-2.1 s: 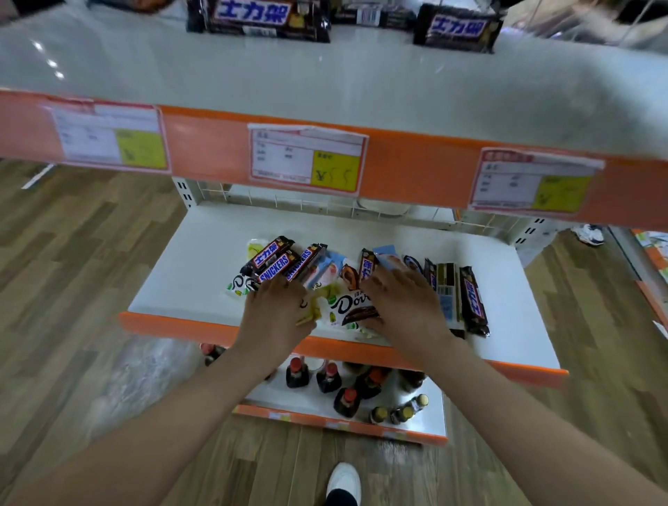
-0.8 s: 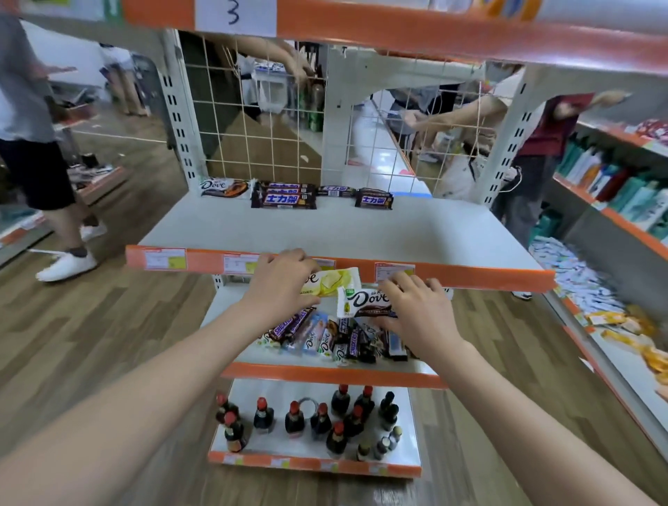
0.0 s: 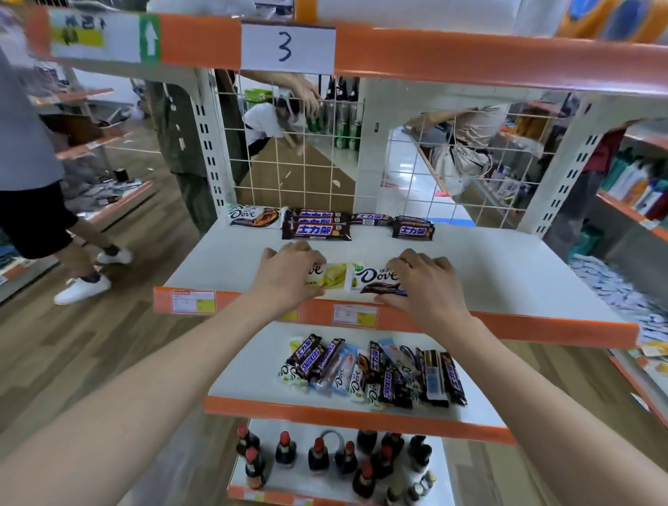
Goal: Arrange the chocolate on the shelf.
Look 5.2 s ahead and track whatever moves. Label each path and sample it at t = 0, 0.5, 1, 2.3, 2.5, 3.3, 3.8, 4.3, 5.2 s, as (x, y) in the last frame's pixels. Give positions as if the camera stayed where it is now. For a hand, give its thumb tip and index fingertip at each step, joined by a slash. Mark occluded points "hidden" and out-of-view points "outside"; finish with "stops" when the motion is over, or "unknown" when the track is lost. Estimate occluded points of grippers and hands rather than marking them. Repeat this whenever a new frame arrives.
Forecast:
yellow and white Dove chocolate bar: (328, 275) (279, 239) (252, 222) (250, 218) (244, 215) (216, 219) hidden hidden hidden
white and dark brown Dove chocolate bar: (377, 280) (327, 238) (296, 224) (281, 219) (276, 218) (245, 220) (238, 223) (241, 218) (250, 225)
left hand: (326, 285)/(326, 255) (277, 246)/(279, 223) (252, 229)/(256, 209) (252, 222)/(255, 205) (243, 221)/(245, 202) (220, 228)/(222, 200) (228, 226)/(228, 199) (238, 224)/(235, 200) (302, 261)/(301, 230)
right hand: (380, 300)/(395, 271) (325, 259)/(340, 235) (291, 239)/(306, 218) (276, 226)/(288, 209) (273, 227)/(284, 208) (240, 226)/(249, 207) (248, 239)/(245, 219) (246, 223)/(255, 209) (319, 251)/(325, 234)

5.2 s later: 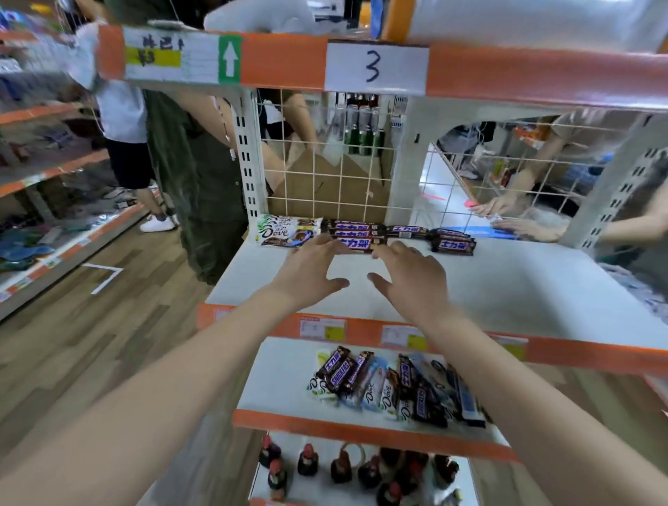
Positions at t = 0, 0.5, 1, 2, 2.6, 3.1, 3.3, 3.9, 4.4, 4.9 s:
blue and pink Dove chocolate bar: hidden (434, 377) (434, 377) (434, 377) (434, 377) (428, 370) (439, 376) (436, 392) (428, 398) (427, 398)
left hand: (350, 280)/(347, 247) (401, 366)/(397, 325) (437, 424)/(432, 381) (428, 466)/(424, 434) (412, 427)/(409, 406) (393, 403)/(382, 392) (395, 406)/(380, 395) (400, 398)/(384, 393) (399, 400)/(377, 392) (403, 393)/(389, 406)
right hand: (368, 270)/(374, 252) (435, 345)/(436, 321) (467, 417)/(471, 396) (451, 465)/(452, 441) (435, 427)/(437, 416) (435, 393)/(433, 373) (438, 391)/(438, 375) (442, 407)/(428, 389) (437, 402)/(424, 376) (435, 401)/(429, 384)

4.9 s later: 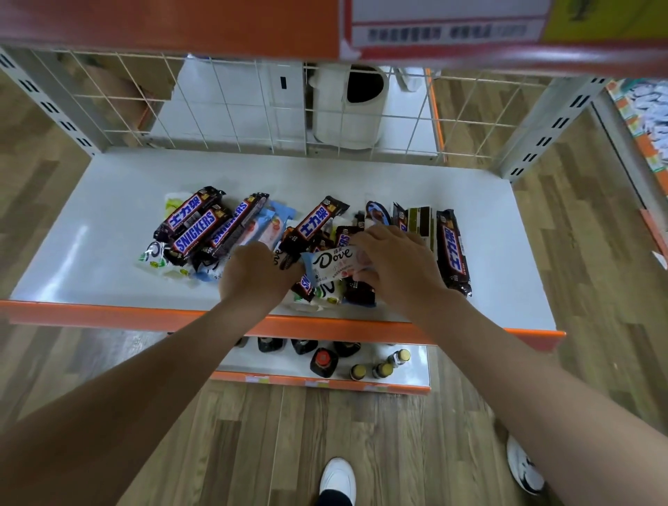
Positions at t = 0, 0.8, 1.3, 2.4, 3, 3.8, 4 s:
white and orange-brown Dove chocolate bar: (307, 245) (335, 249) (320, 251) (251, 337) hidden hidden hidden
blue and pink Dove chocolate bar: (338, 263) (365, 262) (362, 265) (308, 408) hidden hidden hidden
left hand: (302, 257)/(270, 281) (332, 271)/(314, 248) (323, 278)/(305, 250) (221, 364)/(224, 313) unknown
right hand: (355, 268)/(349, 240) (370, 275)/(373, 245) (370, 277)/(373, 244) (352, 400)/(353, 351) outside unknown

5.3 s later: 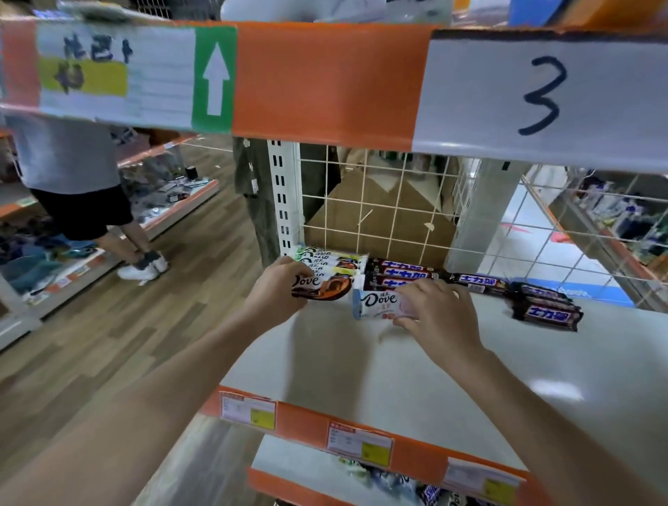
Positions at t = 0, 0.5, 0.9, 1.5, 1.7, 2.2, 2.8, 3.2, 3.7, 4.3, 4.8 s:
white and orange-brown Dove chocolate bar: (320, 285) (319, 287) (317, 285) (292, 282) (278, 281) hidden hidden hidden (334, 281) hidden hidden
blue and pink Dove chocolate bar: (386, 304) (375, 296) (369, 296) (330, 294) (317, 292) (304, 289) (305, 288) (309, 289) (326, 297) (314, 298) (314, 298)
left hand: (300, 301)/(310, 274) (310, 294)/(314, 269) (309, 290)/(314, 271) (291, 292)/(292, 264) (282, 292)/(287, 259) (282, 298)/(284, 264) (294, 298)/(292, 265) (299, 296)/(298, 265) (318, 302)/(318, 270) (387, 361)/(384, 322) (496, 498)/(488, 441)
right hand: (392, 313)/(397, 292) (383, 318)/(391, 289) (376, 319)/(384, 289) (334, 306)/(342, 276) (319, 303)/(328, 274) (306, 296)/(316, 274) (305, 294)/(315, 275) (317, 307)/(332, 288) (348, 305)/(358, 277) (435, 365)/(440, 333) outside/(567, 463)

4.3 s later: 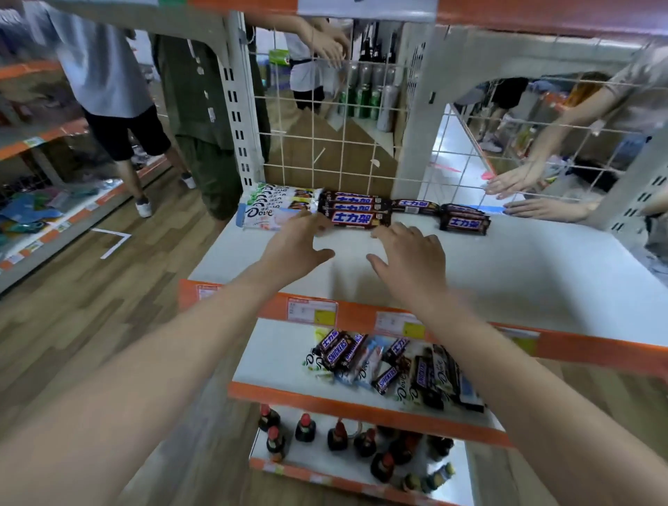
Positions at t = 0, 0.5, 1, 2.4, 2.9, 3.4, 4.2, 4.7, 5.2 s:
small Snickers bar: (421, 371) (421, 371) (421, 371) (421, 371) (421, 371) (422, 374) (411, 366) (404, 373) (403, 384)
left hand: (333, 254)/(331, 226) (403, 318)/(401, 287) (451, 401)/(449, 364) (428, 452)/(423, 430) (408, 409)/(406, 391) (394, 390)/(390, 372) (398, 383)/(392, 381) (385, 377)/(384, 370) (392, 384)/(385, 373)
right hand: (369, 250)/(374, 229) (448, 320)/(451, 291) (501, 404)/(504, 375) (451, 456)/(451, 439) (428, 414)/(427, 399) (429, 387)/(424, 369) (415, 389)/(407, 365) (405, 397)/(399, 380) (402, 385)/(396, 366)

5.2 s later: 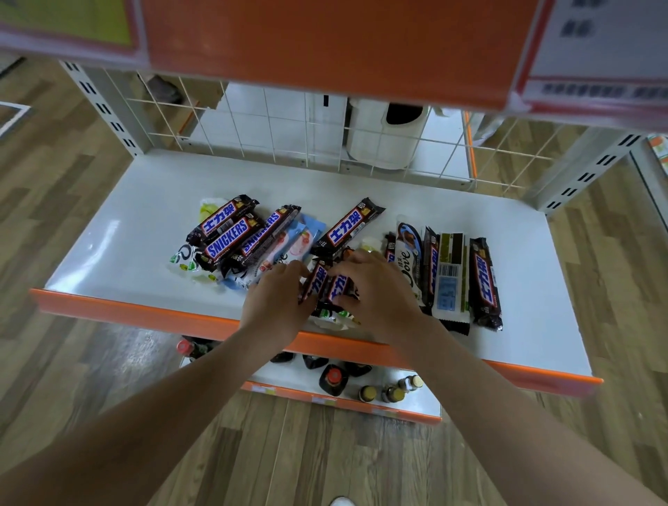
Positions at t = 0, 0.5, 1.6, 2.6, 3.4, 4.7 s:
small Snickers bar: (314, 285) (312, 279) (312, 289) (160, 450) hidden outside
small Snickers bar: (337, 289) (334, 283) (353, 296) hidden hidden outside
left hand: (317, 289)/(309, 272) (312, 288)/(308, 267) (318, 295)/(306, 279) outside/(147, 408) unknown
right hand: (330, 291)/(326, 260) (342, 287)/(335, 256) (366, 310)/(360, 278) outside/(431, 469) unknown

